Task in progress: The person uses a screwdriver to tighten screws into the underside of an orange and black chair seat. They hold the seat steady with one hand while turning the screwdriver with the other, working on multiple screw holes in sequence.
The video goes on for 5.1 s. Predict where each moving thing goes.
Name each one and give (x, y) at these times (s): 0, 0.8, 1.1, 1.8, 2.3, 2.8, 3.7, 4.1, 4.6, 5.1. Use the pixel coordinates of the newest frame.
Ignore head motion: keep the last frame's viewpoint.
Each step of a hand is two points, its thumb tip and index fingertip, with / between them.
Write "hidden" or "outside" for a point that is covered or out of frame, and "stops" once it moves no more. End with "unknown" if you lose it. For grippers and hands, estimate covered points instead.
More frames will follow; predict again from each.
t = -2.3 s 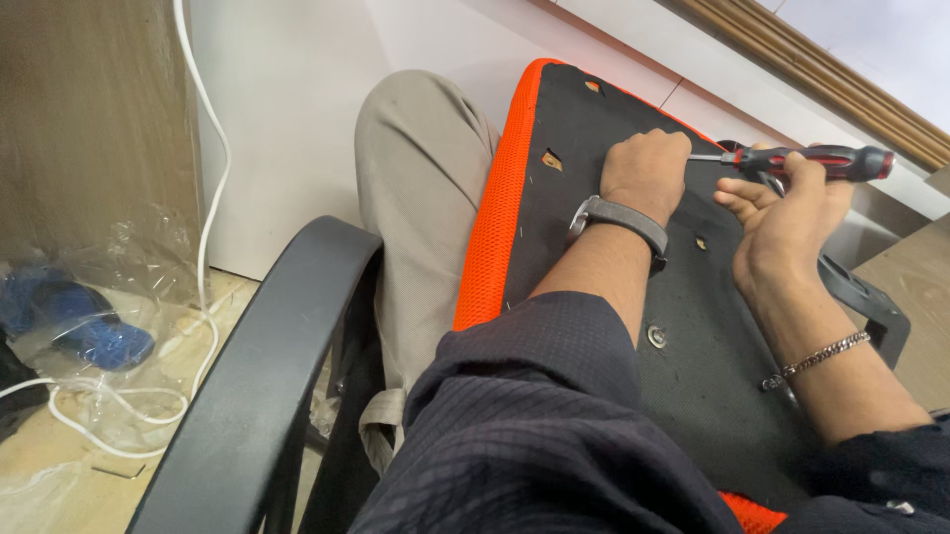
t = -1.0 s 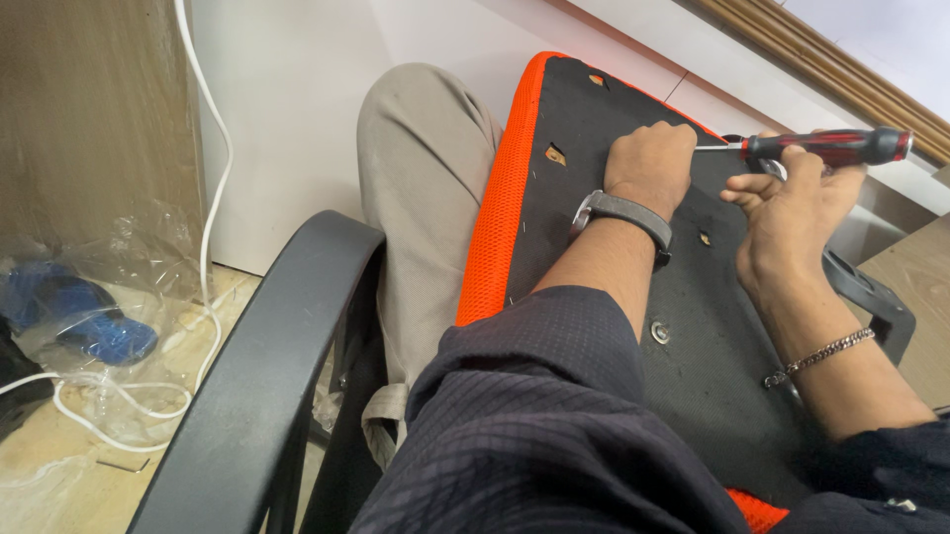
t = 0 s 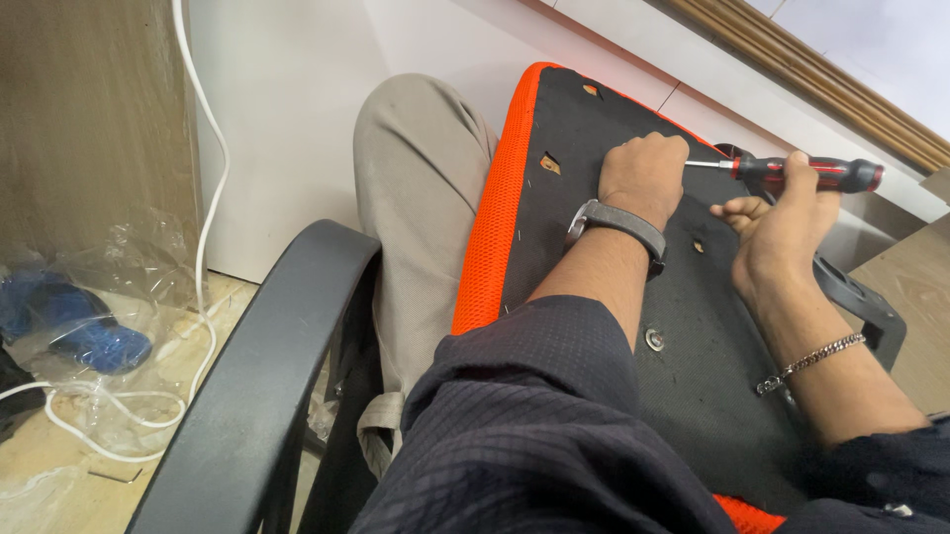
red and black screwdriver: (787, 172) (790, 161) (793, 161) (795, 152) (793, 156) (793, 156) (789, 156) (787, 166) (787, 169) (785, 175)
right hand: (800, 159)/(800, 171) (798, 163)/(794, 156) (798, 161)/(804, 159) (791, 147)/(810, 148) (789, 167)/(802, 149) (793, 168)/(801, 150) (783, 157)/(811, 150) (783, 146)/(788, 154) (786, 165)/(800, 159) (794, 172)/(784, 171)

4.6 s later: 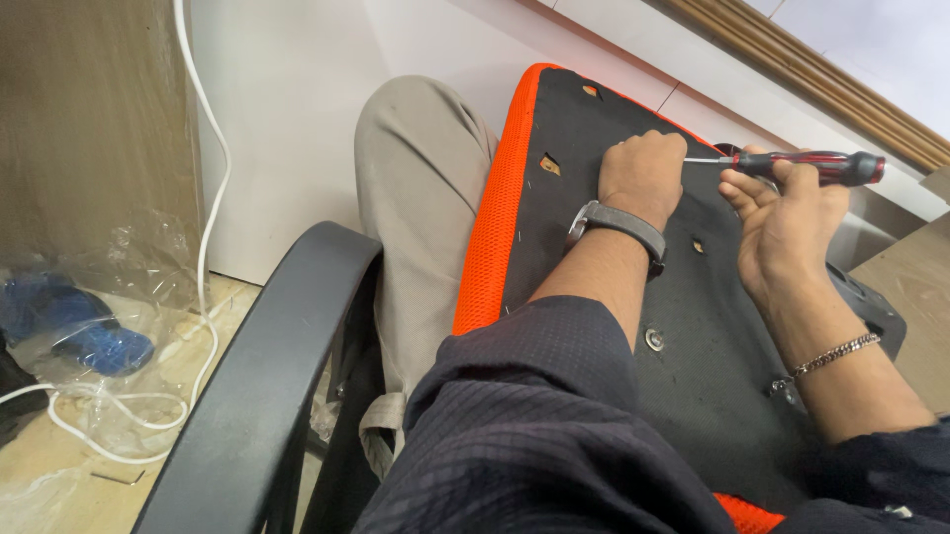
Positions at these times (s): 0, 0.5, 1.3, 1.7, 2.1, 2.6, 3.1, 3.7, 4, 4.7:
right hand: (786, 162)/(799, 155) (794, 168)/(784, 168) (772, 153)/(789, 167) (790, 170)/(791, 156) (793, 168)/(791, 157) (793, 168)/(786, 168) (774, 163)/(802, 161) (779, 176)/(800, 172) (777, 161)/(806, 155) (790, 175)/(793, 165)

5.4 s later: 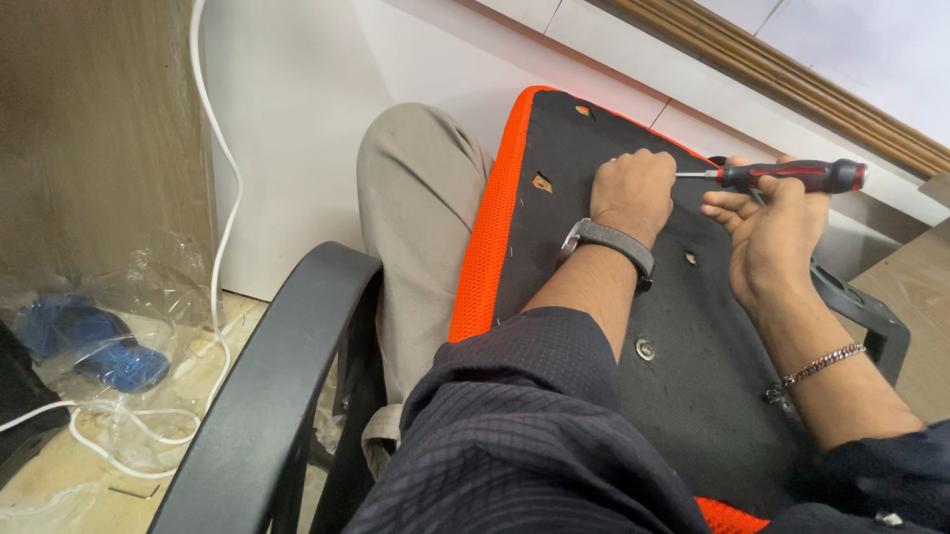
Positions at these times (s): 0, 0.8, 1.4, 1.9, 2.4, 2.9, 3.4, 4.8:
right hand: (770, 181)/(769, 167) (766, 171)/(781, 177) (769, 183)/(770, 177) (768, 181)/(770, 181) (771, 163)/(774, 182) (771, 178)/(769, 185) (773, 153)/(773, 176) (771, 158)/(782, 172)

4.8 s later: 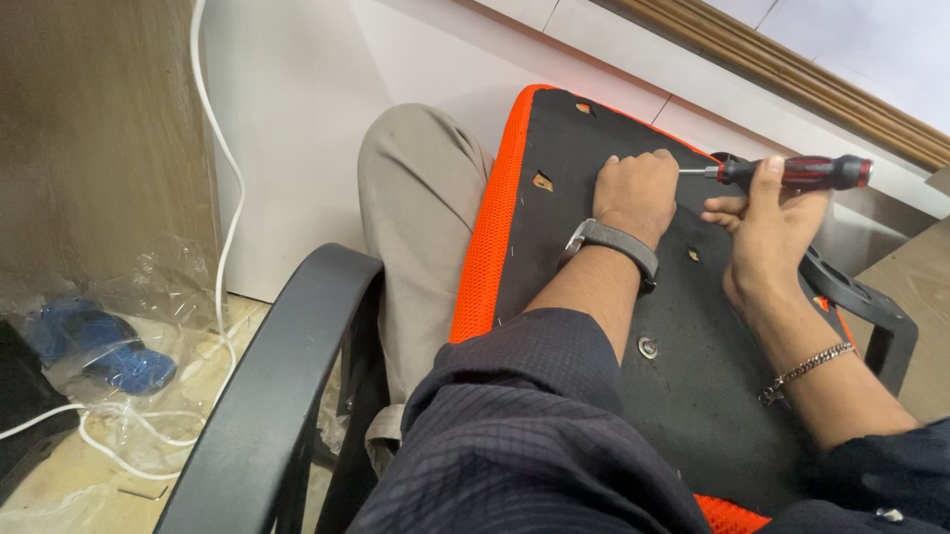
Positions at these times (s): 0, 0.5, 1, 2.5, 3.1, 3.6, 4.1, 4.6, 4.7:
red and black screwdriver: (776, 172) (780, 171) (779, 172) (785, 157) (773, 150) (758, 103) (756, 110) (760, 129) (762, 131)
left hand: (657, 190)/(655, 179) (670, 188)/(664, 180) (675, 182)/(670, 179) (652, 173)/(654, 155) (636, 169)/(644, 165) (637, 157)/(642, 154) stops
right hand: (773, 157)/(784, 171) (776, 156)/(804, 165) (768, 177)/(792, 168) (808, 144)/(826, 144) (791, 141)/(805, 147) (779, 92)/(774, 83) (769, 100)/(765, 94) (768, 128)/(769, 123) (767, 123)/(765, 119)

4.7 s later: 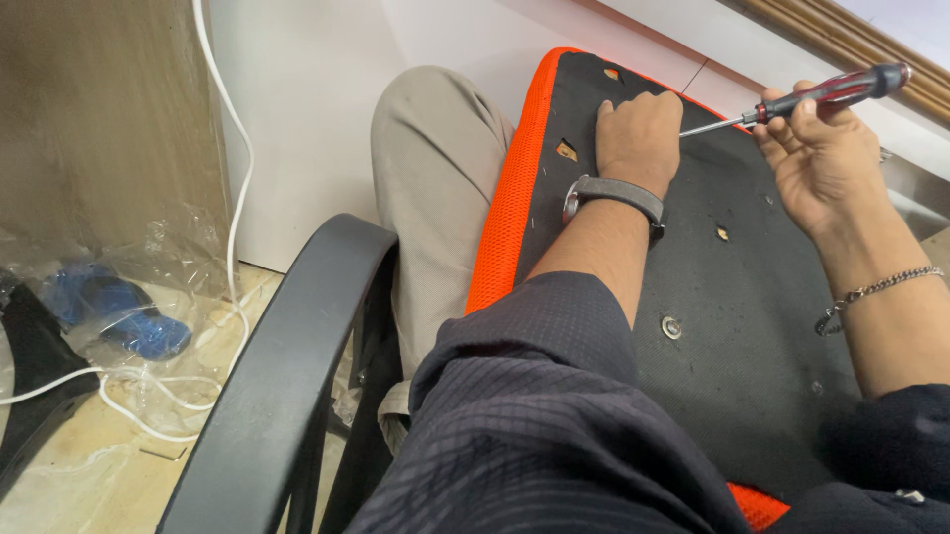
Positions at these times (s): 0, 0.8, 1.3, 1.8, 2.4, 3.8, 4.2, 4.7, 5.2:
red and black screwdriver: (799, 102) (799, 88) (799, 72) (796, 84) (803, 92) (799, 88) stops
right hand: (805, 93)/(802, 89) (788, 81)/(808, 81) (786, 69)/(800, 56) (798, 77)/(803, 70) (792, 81)/(813, 79) (823, 74)/(814, 72) (812, 63)/(820, 61) (819, 67)/(816, 71) (825, 76)/(822, 74)

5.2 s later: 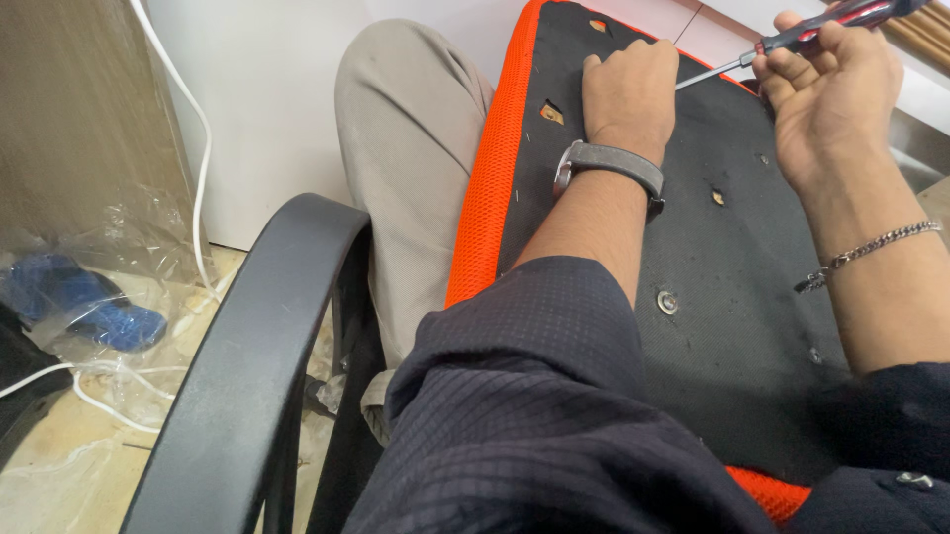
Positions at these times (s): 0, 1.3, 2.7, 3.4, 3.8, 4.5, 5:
right hand: (836, 27)/(833, 25) (835, 23)/(827, 25) (846, 10)/(840, 29) (842, 36)/(836, 39) (830, 11)/(828, 31) (837, 33)/(828, 21) (848, 16)/(834, 24)

